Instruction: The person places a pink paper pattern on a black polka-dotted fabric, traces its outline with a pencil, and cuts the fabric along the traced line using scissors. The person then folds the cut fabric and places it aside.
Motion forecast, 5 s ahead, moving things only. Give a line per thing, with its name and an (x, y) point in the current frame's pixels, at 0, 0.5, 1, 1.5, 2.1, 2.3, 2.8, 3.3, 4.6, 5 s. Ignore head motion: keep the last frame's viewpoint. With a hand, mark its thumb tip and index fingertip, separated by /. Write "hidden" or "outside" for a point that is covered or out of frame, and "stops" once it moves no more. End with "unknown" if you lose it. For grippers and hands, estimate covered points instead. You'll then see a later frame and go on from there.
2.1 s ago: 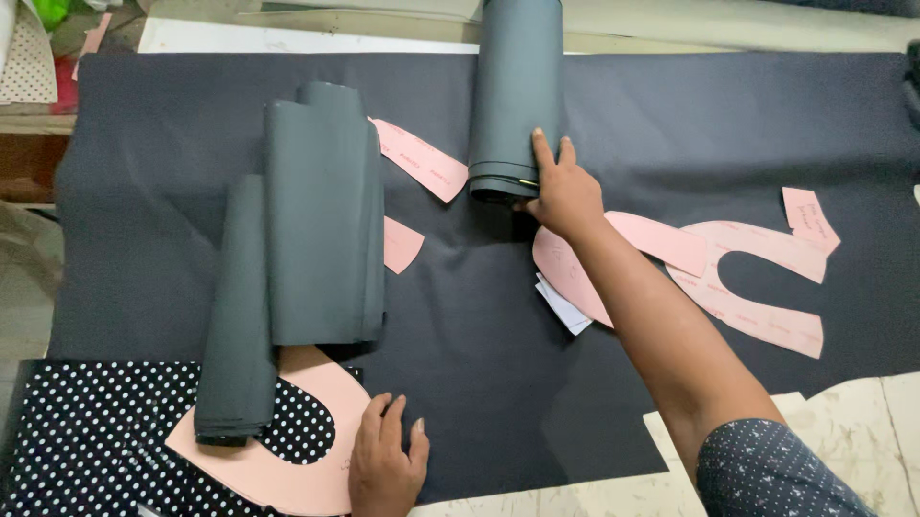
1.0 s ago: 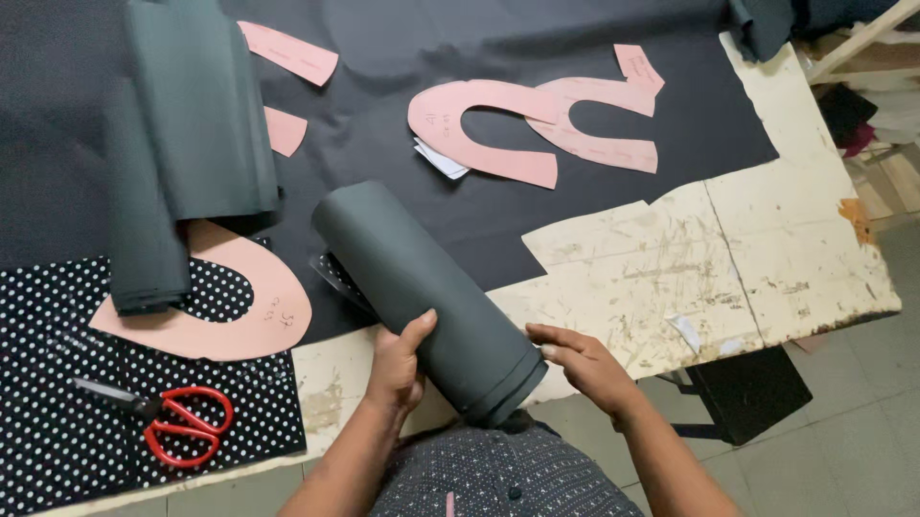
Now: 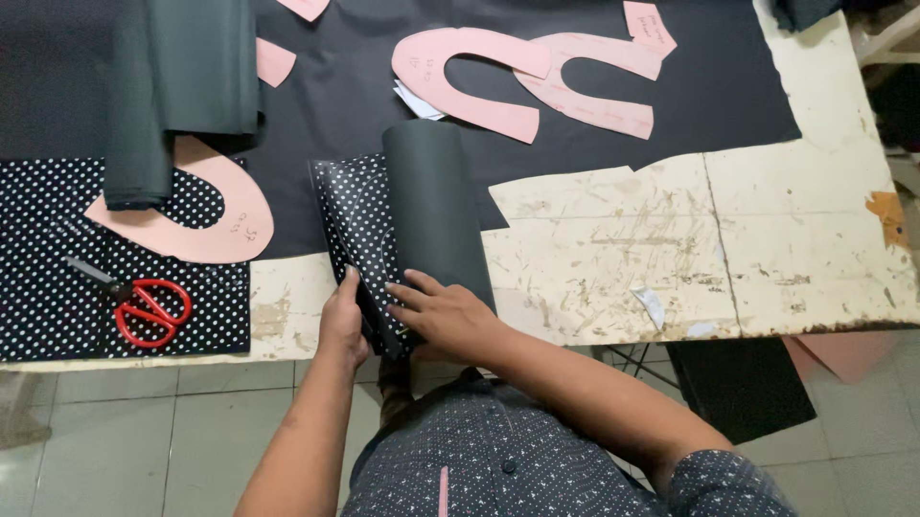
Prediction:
long polka-dot fabric with green backing: (410, 237) (434, 244) (438, 244) (501, 236) (546, 225) (544, 214) (505, 238) (517, 232) (518, 233) (529, 234)
green-backed polka-dot fabric sheet: hidden hidden hidden hidden hidden hidden hidden hidden (405, 239) (432, 246)
yellow pencil: hidden hidden (481, 291) (601, 275) (737, 256) (757, 266) (818, 294) hidden hidden hidden
left hand: (348, 263)/(374, 263) (369, 296)/(361, 276) (369, 297)/(366, 276) (406, 285)/(357, 274) (410, 270)/(396, 243) (378, 252)/(361, 221) (323, 282)/(289, 276) (314, 320)/(283, 322) (276, 342)/(282, 337) (276, 357)/(275, 359)
right hand: (419, 353)/(396, 307) (508, 273)/(517, 259) (486, 299)/(494, 283) (597, 300)/(613, 266) (720, 245)/(754, 239) (793, 229)/(810, 212) (806, 269)/(842, 282) (821, 257)/(849, 256) (338, 287)/(346, 284) (479, 243)/(481, 235)

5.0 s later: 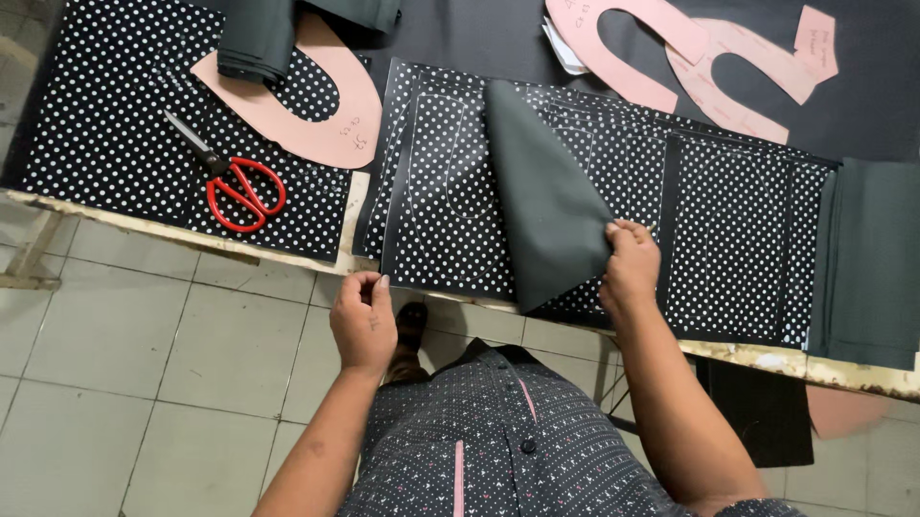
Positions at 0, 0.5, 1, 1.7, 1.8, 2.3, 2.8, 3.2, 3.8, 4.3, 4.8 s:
green-backed polka-dot fabric sheet: (553, 208) (543, 208) (535, 197) (517, 179) (519, 182) (463, 178) (491, 194) (510, 188) (584, 210) (618, 209) (659, 216)
yellow pencil: hidden hidden hidden (437, 252) (444, 255) (469, 255) (497, 253) (497, 251) (573, 275) (605, 290) (636, 304)
left hand: (383, 278)/(377, 279) (395, 281)/(397, 275) (503, 294)/(505, 283) (452, 130)/(419, 66) (447, 167)/(409, 105) (454, 219)/(431, 185) (480, 227)/(471, 208) (503, 222)/(480, 216) (579, 240)/(576, 239) (608, 264)/(585, 256) (642, 262)/(635, 248)
right hand: (609, 219)/(609, 211) (569, 244)/(567, 235) (502, 242)/(510, 215) (428, 260)/(431, 234) (434, 262)/(441, 254) (457, 261)/(476, 249) (471, 252)/(486, 268) (487, 265)/(514, 235) (559, 292)/(588, 262) (598, 321)/(622, 281) (622, 310)/(662, 284)

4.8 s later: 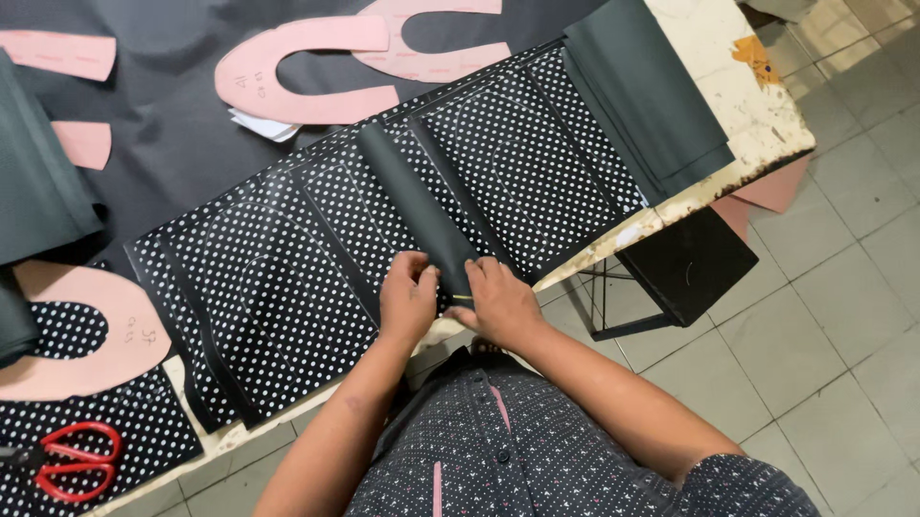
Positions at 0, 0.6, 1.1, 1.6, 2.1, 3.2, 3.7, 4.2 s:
long polka-dot fabric with green backing: (424, 227) (424, 227) (424, 227) (424, 227) (445, 203) (539, 165) (521, 174) (513, 175)
green-backed polka-dot fabric sheet: (420, 215) (419, 229) (476, 202) (520, 174) (532, 158) (515, 159) (504, 185) (551, 149)
yellow pencil: (461, 297) (504, 275) (534, 259) (604, 203) hidden hidden hidden hidden
left hand: (434, 264)/(426, 252) (446, 252)/(424, 248) (473, 234)/(451, 223) (535, 206)/(520, 185) (558, 179)/(513, 171) (543, 193)/(507, 193) (528, 218)/(498, 215) (599, 201)/(569, 178)
right hand: (454, 311)/(470, 264) (465, 298)/(470, 265) (533, 265)/(538, 243) (610, 206)/(620, 180) (666, 143)/(662, 131) (799, 80)/(802, 78) (732, 107)/(740, 101) (732, 107)/(741, 100)

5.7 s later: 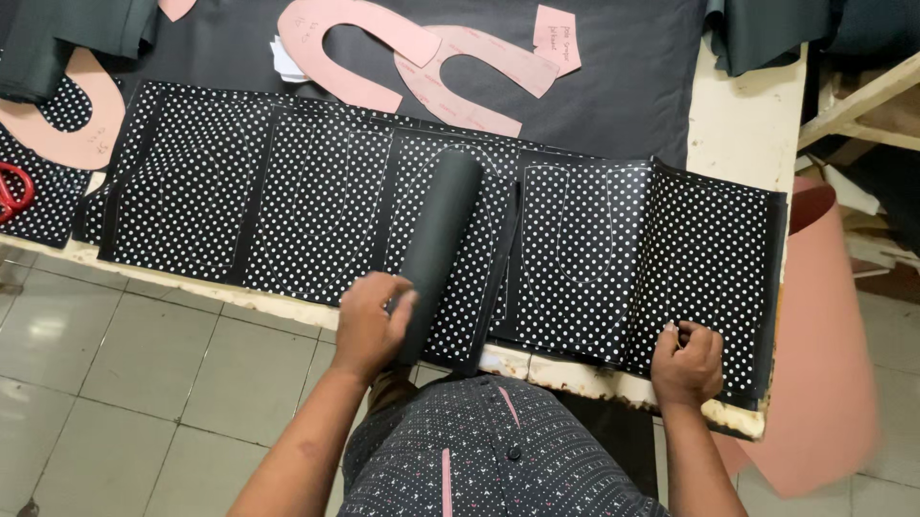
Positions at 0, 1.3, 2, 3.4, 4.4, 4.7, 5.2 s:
long polka-dot fabric with green backing: (438, 244) (375, 215) stops
green-backed polka-dot fabric sheet: (438, 256) (221, 52) outside (143, 19) stops
green-backed polka-dot fabric sheet: hidden hidden hidden (181, 158) (149, 166) (110, 146) (120, 144)
left hand: (413, 298)/(406, 287) (168, 127)/(150, 96) (138, 41)/outside (158, 241)/(165, 234) (103, 207)/(100, 201) (125, 212)/(121, 204) (134, 214)/(148, 209)
right hand: (670, 324)/(684, 325) (508, 285)/(511, 272) (388, 327)/(401, 323) (386, 288)/(407, 291) (389, 286)/(409, 290) (392, 288)/(413, 292) (211, 225)/(234, 222)

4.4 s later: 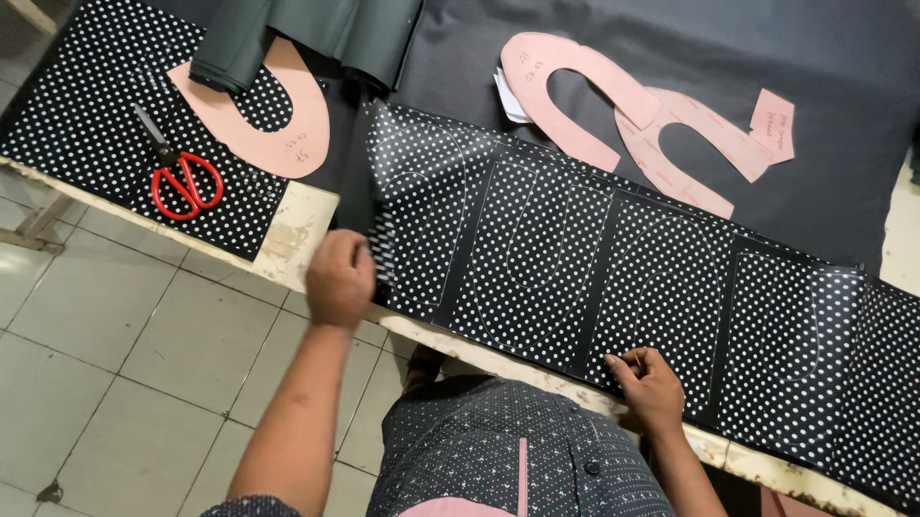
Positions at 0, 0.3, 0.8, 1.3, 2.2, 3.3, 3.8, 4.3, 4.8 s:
green-backed polka-dot fabric sheet: (417, 208) (407, 189) (416, 188) (444, 207) (462, 212) (459, 223) (481, 219) (513, 235) (602, 273)
yellow pencil: hidden hidden hidden hidden hidden hidden (518, 231) (564, 266) (613, 304)
left hand: (362, 244)/(361, 238) (406, 261)/(403, 252) (419, 266)/(426, 259) (441, 267)/(422, 241) (442, 250)/(448, 245) (411, 232)/(413, 230) (441, 269)/(436, 240) (489, 294)/(468, 249) (535, 317)/(532, 290)
right hand: (610, 359)/(624, 364) (611, 361)/(625, 366) (501, 291)/(498, 282) (438, 285)/(430, 276) (487, 272)/(477, 264) (462, 255)/(451, 249) (501, 242)/(505, 250) (550, 276)/(546, 277) (589, 314)/(618, 300)

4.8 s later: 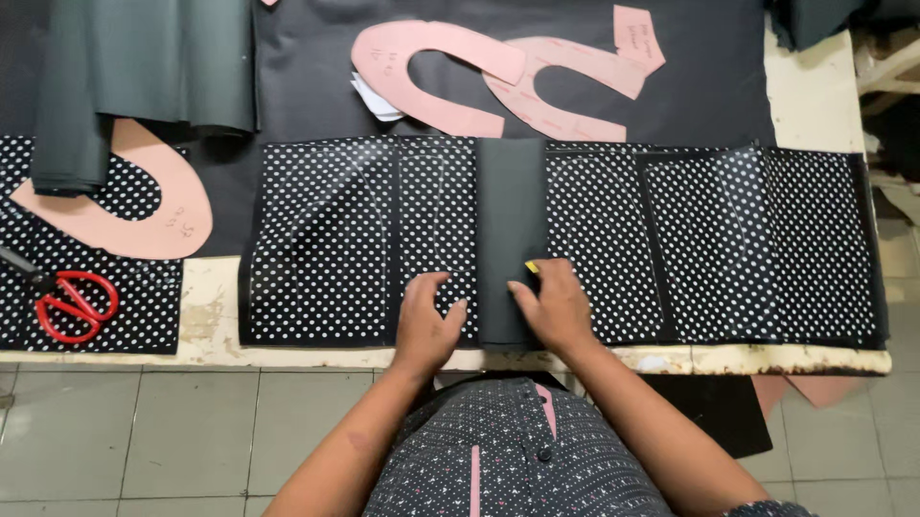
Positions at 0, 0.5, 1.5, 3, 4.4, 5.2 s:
long polka-dot fabric with green backing: (561, 244) (561, 244) (540, 243) (528, 239) (564, 245) (574, 260)
green-backed polka-dot fabric sheet: (512, 241) (563, 238) (715, 237) (755, 157) (621, 26) (621, 26)
yellow pencil: (532, 267) (606, 269) (711, 300) hidden (554, 289) (608, 322)
left hand: (463, 306)/(453, 281) (523, 336)/(537, 320) (287, 301)/(270, 304) (277, 341)/(267, 326) (290, 290)/(285, 268) (300, 292)/(284, 259)
right hand: (511, 285)/(536, 261) (589, 277)/(609, 267) (672, 306)/(729, 289) (816, 172)/(837, 156) (533, 307)/(538, 277) (586, 336)/(586, 316)

